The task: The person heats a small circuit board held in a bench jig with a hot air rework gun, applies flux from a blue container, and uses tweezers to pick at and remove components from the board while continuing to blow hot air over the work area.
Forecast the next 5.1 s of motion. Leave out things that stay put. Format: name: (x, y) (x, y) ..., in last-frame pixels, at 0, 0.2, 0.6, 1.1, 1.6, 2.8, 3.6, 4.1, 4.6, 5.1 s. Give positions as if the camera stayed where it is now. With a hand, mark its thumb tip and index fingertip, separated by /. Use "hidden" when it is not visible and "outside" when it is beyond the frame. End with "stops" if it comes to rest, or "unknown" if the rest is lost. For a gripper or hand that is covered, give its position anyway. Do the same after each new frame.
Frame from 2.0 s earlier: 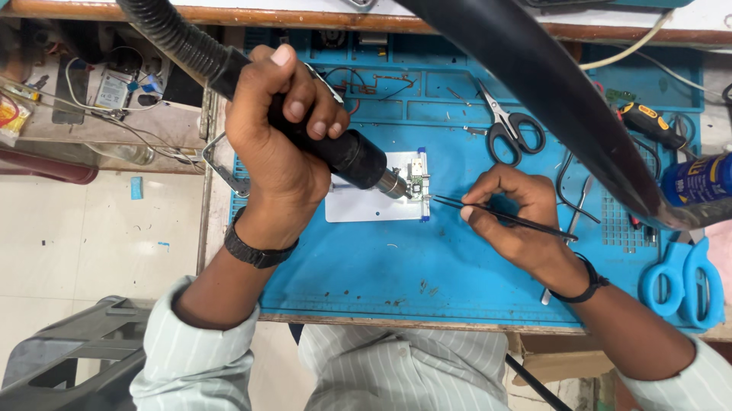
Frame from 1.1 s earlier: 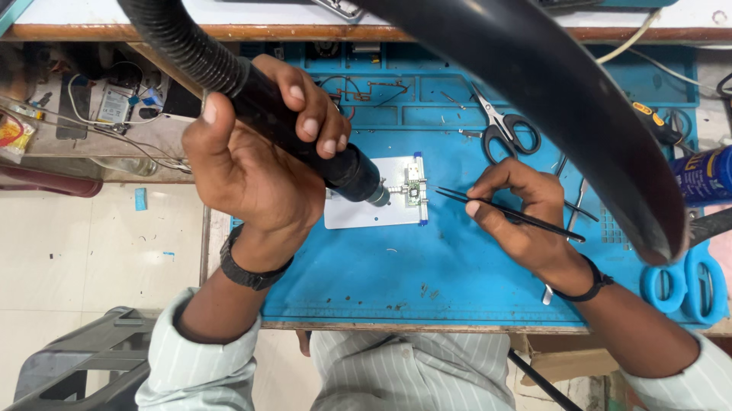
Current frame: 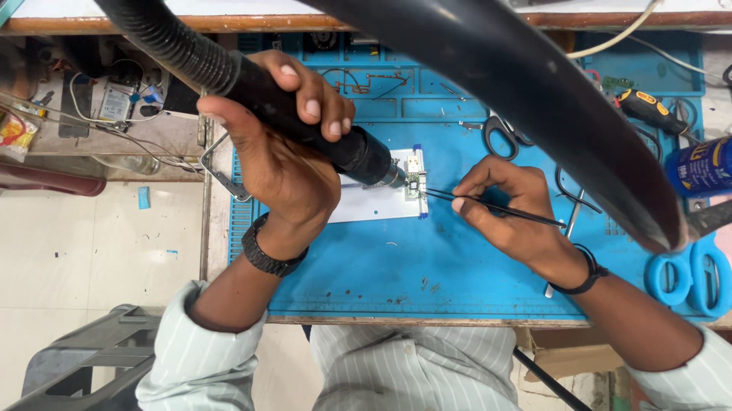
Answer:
black tweezers: (496, 207) (499, 206) (494, 203) (493, 201) (493, 201) (490, 198) (491, 197) (497, 188) (489, 189) (495, 187)
left hand: (201, 114)/(297, 100) (209, 118)/(303, 107) (208, 119)/(302, 107) (199, 114)/(297, 106) (199, 118)/(299, 108) (194, 116)/(293, 112) (191, 113)/(290, 106) (183, 114)/(283, 108) (190, 110)/(288, 109) (188, 110)/(282, 106)
right hand: (457, 205)/(462, 197) (460, 206)/(465, 195) (456, 203)/(462, 194) (457, 199)/(460, 192) (456, 198)/(458, 194) (460, 195)/(459, 194) (454, 196)/(455, 189) (460, 194)/(457, 175) (456, 194)/(452, 174) (457, 189)/(465, 176)

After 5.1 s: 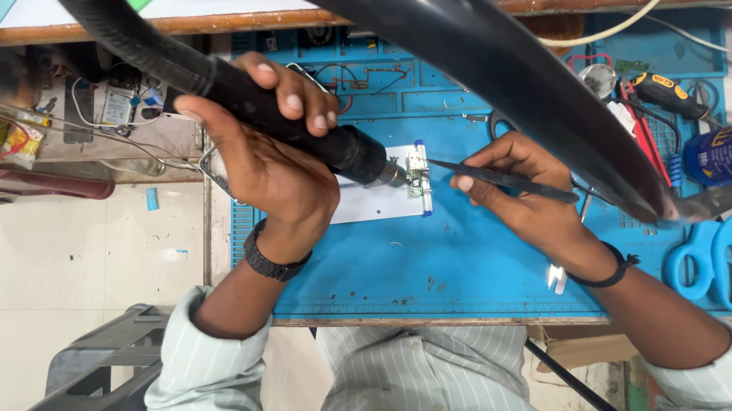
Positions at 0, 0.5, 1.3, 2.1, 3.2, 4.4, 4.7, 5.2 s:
black tweezers: (503, 179) (490, 165) (507, 169) (502, 172) (502, 176) (496, 165) stops
left hand: (178, 113)/(276, 105) (169, 118)/(268, 98) (162, 117)/(266, 104) (155, 118)/(263, 103) (169, 118)/(270, 101) (162, 125)/(263, 103) stops
right hand: (463, 183)/(471, 169) (472, 175)/(477, 171) (473, 179)/(476, 156) (469, 181)/(467, 163) (485, 188)/(487, 177) (474, 172)/(471, 167) (474, 170)/(474, 161) (472, 177)/(472, 165)

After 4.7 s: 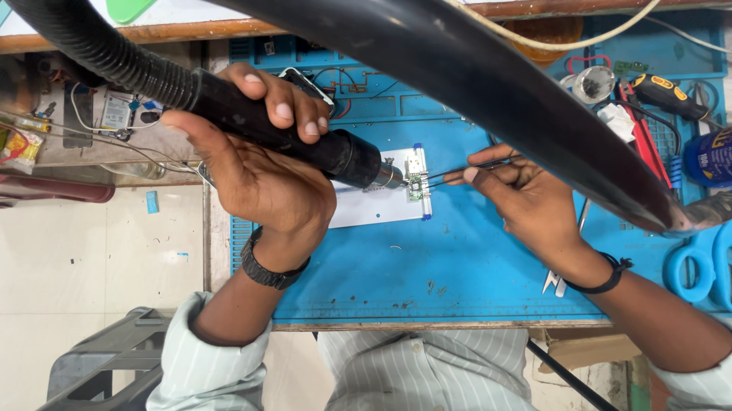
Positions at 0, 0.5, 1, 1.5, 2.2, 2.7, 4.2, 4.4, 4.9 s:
black hot air rework gun: (288, 129) (289, 128) (290, 130) (291, 130) (293, 132) (301, 134) (272, 84) (351, 67) (390, 55)
black tweezers: (498, 164) (498, 169) (499, 178) (498, 180) (497, 181) (497, 180) (498, 166) (500, 166) (490, 167)
left hand: (164, 129)/(264, 106) (165, 129)/(266, 106) (162, 130)/(267, 110) (166, 129)/(268, 111) (171, 133)/(270, 109) (179, 131)/(275, 112) (115, 82)/(248, 75) (186, 25)/(314, 54) outside
right hand: (474, 173)/(474, 164) (472, 180)/(472, 168) (466, 192)/(473, 176) (467, 194)/(474, 176) (467, 191)/(474, 177) (466, 190)/(471, 176) (470, 180)/(470, 165) (471, 180)/(467, 163) (462, 184)/(464, 164)

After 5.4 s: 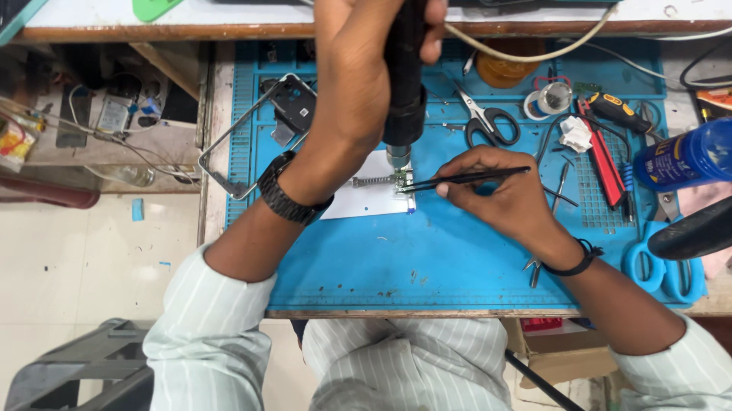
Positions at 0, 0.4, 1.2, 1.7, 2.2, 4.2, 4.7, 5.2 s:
black hot air rework gun: (405, 74) (417, 84) (444, 103) (441, 104) (440, 99) hidden hidden (413, 65)
black tweezers: (467, 178) (472, 182) (462, 223) (463, 224) (483, 184) (536, 212) (504, 172) (498, 156)
left hand: outside/(431, 14) outside/(449, 20) (486, 5)/(476, 25) outside/(487, 31) outside/(471, 32) unknown
right hand: (443, 189)/(444, 175) (445, 189)/(448, 176) (440, 213)/(445, 213) (443, 211)/(451, 213) (462, 178)/(475, 171) (487, 221)/(499, 219) (474, 169)/(469, 154) (479, 159)/(471, 160)

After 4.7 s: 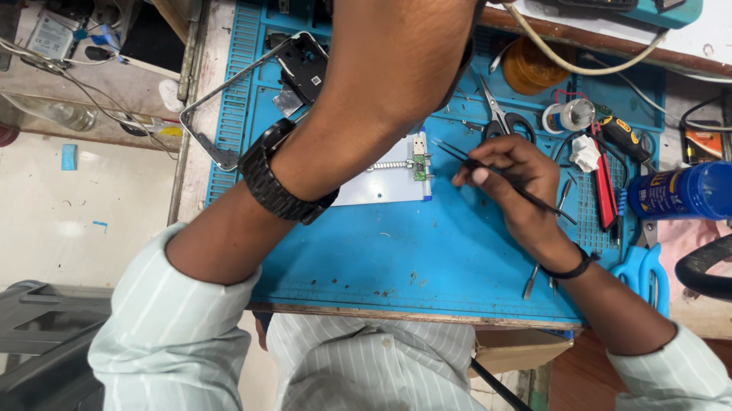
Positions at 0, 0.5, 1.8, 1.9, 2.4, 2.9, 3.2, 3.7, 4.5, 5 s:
black hot air rework gun: hidden (465, 58) (314, 40) (312, 37) (308, 43) (310, 44) (290, 36) (294, 44) (294, 43) (290, 38)
black tweezers: (507, 182) (499, 164) (491, 169) (494, 166) (488, 166) (495, 167) (522, 192) (546, 196) (538, 190) (548, 182)
right hand: (478, 174)/(475, 158) (480, 164)/(471, 163) (466, 169)/(471, 163) (466, 167)/(474, 162) (462, 176)/(475, 159) (484, 184)/(486, 170) (539, 198)/(543, 189) (578, 202)/(561, 204) (529, 188)/(546, 200) (548, 155)/(547, 186)

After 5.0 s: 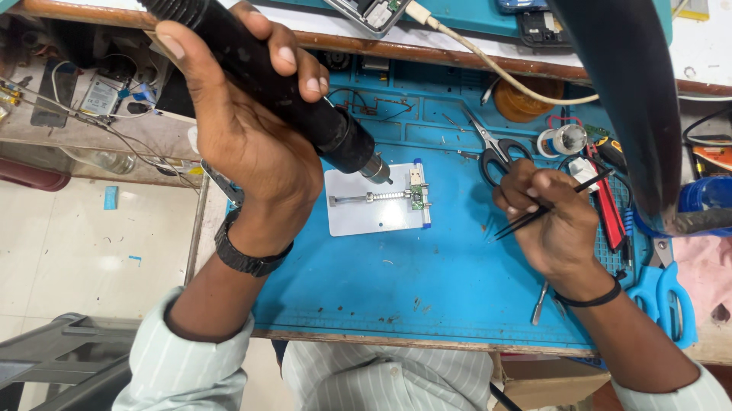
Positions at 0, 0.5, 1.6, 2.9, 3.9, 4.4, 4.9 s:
black hot air rework gun: (286, 94) (290, 97) (399, 141) (407, 102) (358, 113) (354, 116) (355, 119)
black tweezers: (549, 205) (547, 222) (609, 243) (514, 200) (503, 193) (497, 199) (486, 197)
left hand: (162, 62)/(269, 60) (153, 62)/(267, 66) (387, 169)/(418, 83) (389, 101)/(432, 45) (306, 91)/(356, 52) (305, 107)/(354, 60) (299, 99)/(351, 63)
right hand: (546, 179)/(550, 209) (569, 190)/(521, 205) (618, 225)/(568, 199) (485, 198)/(476, 190) (476, 196)/(488, 183) (473, 200)/(479, 195) (465, 197)/(462, 194)

